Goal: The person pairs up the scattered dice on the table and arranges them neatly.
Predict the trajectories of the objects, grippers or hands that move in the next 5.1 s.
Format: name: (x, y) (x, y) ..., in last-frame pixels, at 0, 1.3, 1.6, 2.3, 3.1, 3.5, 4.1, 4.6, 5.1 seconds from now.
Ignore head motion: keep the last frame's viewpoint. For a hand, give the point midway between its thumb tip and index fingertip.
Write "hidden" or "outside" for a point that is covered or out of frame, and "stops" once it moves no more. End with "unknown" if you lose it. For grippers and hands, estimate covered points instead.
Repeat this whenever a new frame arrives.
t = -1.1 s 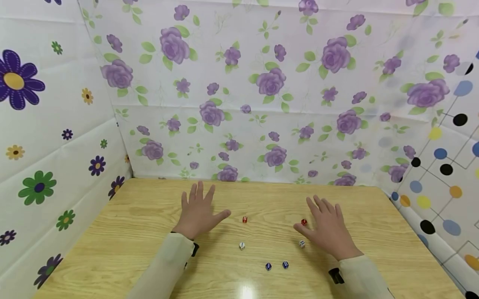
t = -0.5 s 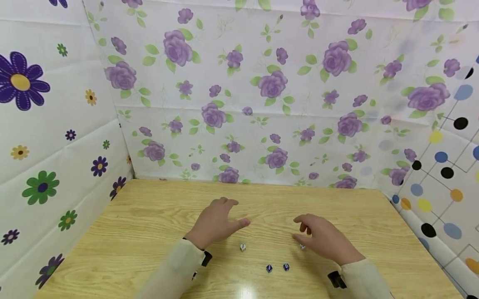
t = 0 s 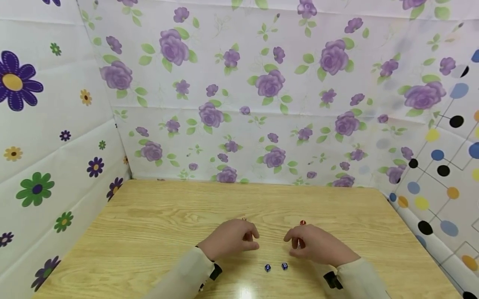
blue die: (267, 267) (269, 265) (267, 264) (260, 255) (257, 247) (257, 250) (257, 257) (258, 263) (259, 273)
blue die: (284, 266) (284, 266) (283, 265) (283, 261) (283, 251) (283, 251) (279, 257) (275, 267) (273, 276)
left hand: (256, 240) (265, 264) (263, 262) (259, 253) (254, 245) unknown
right hand: (283, 244) (281, 263) (281, 262) (281, 256) (281, 249) (280, 250) (278, 255) (273, 265) (270, 273)

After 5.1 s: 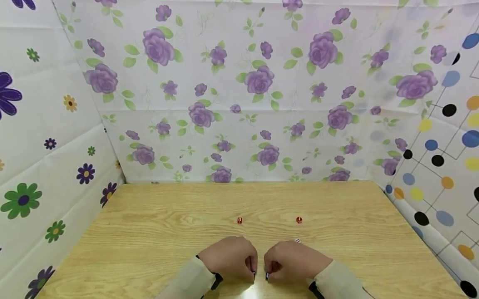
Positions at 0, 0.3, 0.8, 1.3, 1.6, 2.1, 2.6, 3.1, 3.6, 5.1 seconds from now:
left hand: (249, 272) (251, 274) (249, 275) (249, 277) (249, 277) (249, 276) (248, 266) (235, 237) (234, 247) (234, 246)
right hand: (265, 273) (264, 274) (263, 274) (262, 276) (261, 275) (259, 275) (267, 260) (288, 233) (293, 240) (297, 238)

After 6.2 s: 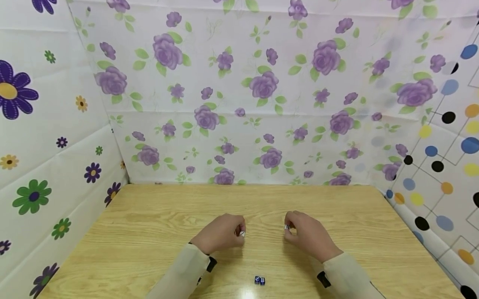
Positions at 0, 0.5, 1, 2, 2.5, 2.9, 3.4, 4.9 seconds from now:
white die: (242, 234) (245, 231) (246, 233) (249, 236) (250, 241) (251, 247) (254, 251) (257, 250)
white die: (287, 228) (285, 228) (282, 230) (279, 237) (277, 242) (274, 247) (272, 251) (266, 250)
left hand: (239, 233) (243, 231) (244, 234) (245, 236) (247, 239) (248, 246) (251, 249) (252, 248)
right hand: (283, 227) (280, 228) (278, 229) (275, 236) (273, 240) (271, 245) (269, 249) (264, 248)

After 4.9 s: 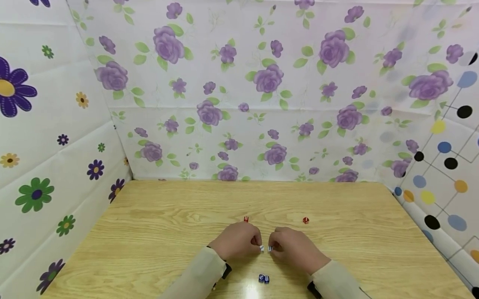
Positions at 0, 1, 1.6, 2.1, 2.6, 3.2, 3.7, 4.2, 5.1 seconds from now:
left hand: (256, 246) (256, 245) (247, 231) (244, 225) (242, 219) (244, 217) (244, 221) (244, 223) (246, 226)
right hand: (268, 247) (265, 247) (273, 240) (286, 230) (291, 220) (301, 221) (301, 220) (299, 222) (298, 224)

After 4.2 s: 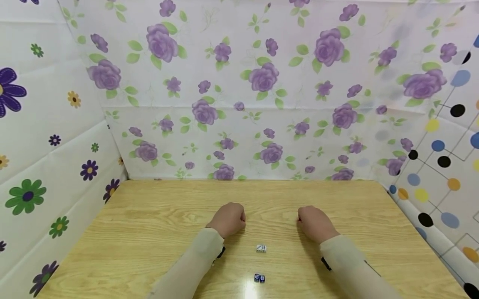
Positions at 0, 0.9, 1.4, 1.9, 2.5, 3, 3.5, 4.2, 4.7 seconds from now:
red die: hidden (297, 224) (298, 224) (299, 226) (299, 221) (295, 218) (290, 221) (279, 223) hidden
right hand: (295, 221) (293, 223) (293, 224) (294, 226) (295, 222) (291, 219) (286, 220) (275, 223) unknown

